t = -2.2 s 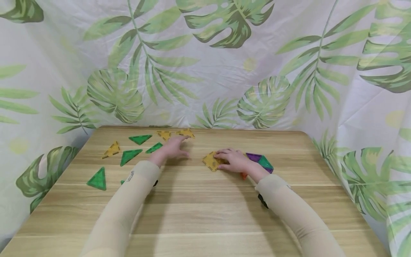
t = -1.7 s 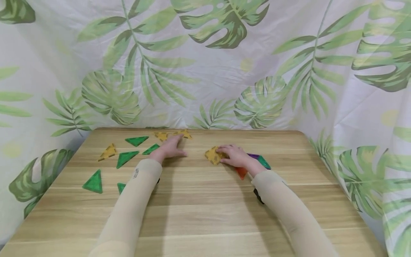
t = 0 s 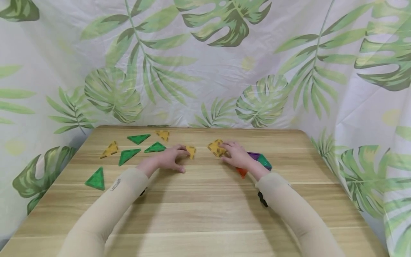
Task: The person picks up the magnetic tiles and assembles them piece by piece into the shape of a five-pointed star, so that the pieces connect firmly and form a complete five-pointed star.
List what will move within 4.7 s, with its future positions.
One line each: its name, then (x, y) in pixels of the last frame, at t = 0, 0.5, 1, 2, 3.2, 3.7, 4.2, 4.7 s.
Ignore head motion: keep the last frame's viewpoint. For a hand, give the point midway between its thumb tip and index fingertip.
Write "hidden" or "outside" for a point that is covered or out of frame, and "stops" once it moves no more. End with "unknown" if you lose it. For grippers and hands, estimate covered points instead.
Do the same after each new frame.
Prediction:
yellow triangle tile: (190, 151) (200, 163) (203, 168) (214, 169) stops
green triangle tile: (155, 148) (155, 148) (155, 148) (158, 148) (163, 155) (168, 160) (168, 160) (177, 163)
left hand: (181, 162) (188, 173) (189, 172) (152, 147) (156, 154) (162, 159) (162, 160) (171, 163)
right hand: (212, 151) (208, 158) (201, 162) (207, 168) stops

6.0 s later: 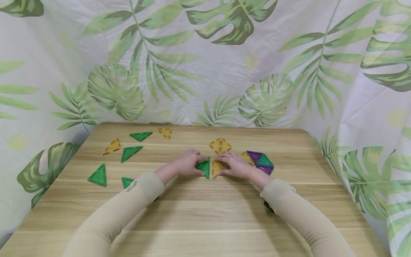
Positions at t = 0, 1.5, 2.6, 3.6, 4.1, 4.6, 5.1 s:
yellow triangle tile: (216, 168) (218, 167) (221, 159) stops
green triangle tile: (205, 168) (208, 167) (212, 159) stops
yellow triangle tile: (166, 133) (166, 132) (170, 138) (181, 150) (183, 154) (191, 164) (191, 165)
left hand: (199, 166) (164, 142) (166, 149) (172, 153) (173, 156) (179, 166) (160, 167)
right hand: (209, 165) (209, 164) (213, 157) (212, 159) (213, 160) (212, 160) (196, 165)

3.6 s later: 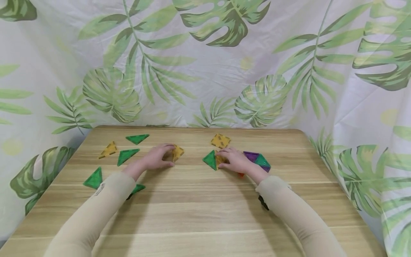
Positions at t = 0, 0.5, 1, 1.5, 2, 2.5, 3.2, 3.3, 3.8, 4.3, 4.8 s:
yellow triangle tile: (177, 152) (180, 155) (187, 166) (188, 166) (188, 168) (195, 173) (200, 176) stops
green triangle tile: (138, 188) (138, 188) (138, 188) (138, 188) (133, 189) (147, 185) (150, 182) (151, 182) (161, 178) (174, 176) (178, 176)
left hand: (168, 155) (170, 158) (176, 168) (157, 169) (137, 175) (148, 174) (142, 182) (143, 182) (154, 176) (166, 173) (171, 172)
right hand: (209, 160) (210, 161) (209, 161) (192, 167) (188, 174) (195, 177) (200, 180) (200, 180) (202, 181) (201, 181) (198, 178)

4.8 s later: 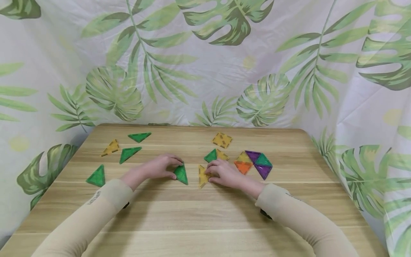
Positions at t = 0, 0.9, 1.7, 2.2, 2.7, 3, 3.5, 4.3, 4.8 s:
yellow triangle tile: (204, 176) (203, 176) (208, 177) (209, 179) (212, 182) stops
green triangle tile: (180, 174) (194, 176) (198, 177) (200, 179) (202, 182) stops
green triangle tile: (139, 137) (139, 137) (139, 137) (141, 137) (141, 138) (143, 138) (154, 142) (172, 150) (183, 153)
left hand: (173, 170) (183, 169) (139, 142) (136, 143) (137, 144) (138, 145) (148, 149) (167, 158) (177, 163)
right hand: (199, 176) (199, 176) (204, 177) (205, 179) stops

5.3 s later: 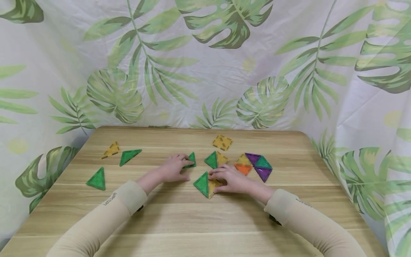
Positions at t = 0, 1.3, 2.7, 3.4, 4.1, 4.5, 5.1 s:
green triangle tile: (128, 156) (131, 155) (145, 155) (167, 157) (181, 161) (186, 161) (186, 162)
left hand: (185, 170) (131, 153) (139, 155) (161, 157) (176, 160) (180, 161) (147, 150)
right hand: (203, 184) (184, 170) (190, 171) stops

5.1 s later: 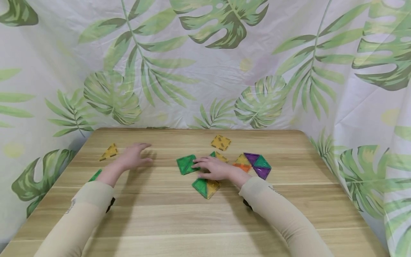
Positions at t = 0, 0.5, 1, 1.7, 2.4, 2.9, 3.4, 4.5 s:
green triangle tile: (191, 167) (192, 164) (192, 162) (192, 160) stops
green triangle tile: (184, 163) (185, 160) (185, 158) (186, 156) stops
yellow triangle tile: (110, 151) (111, 151) (112, 151) (125, 152) (143, 157) (155, 162) (165, 167) (170, 171)
left hand: (145, 152) (121, 154) (114, 157) (125, 159) (138, 163) (148, 168) (158, 173) (105, 171)

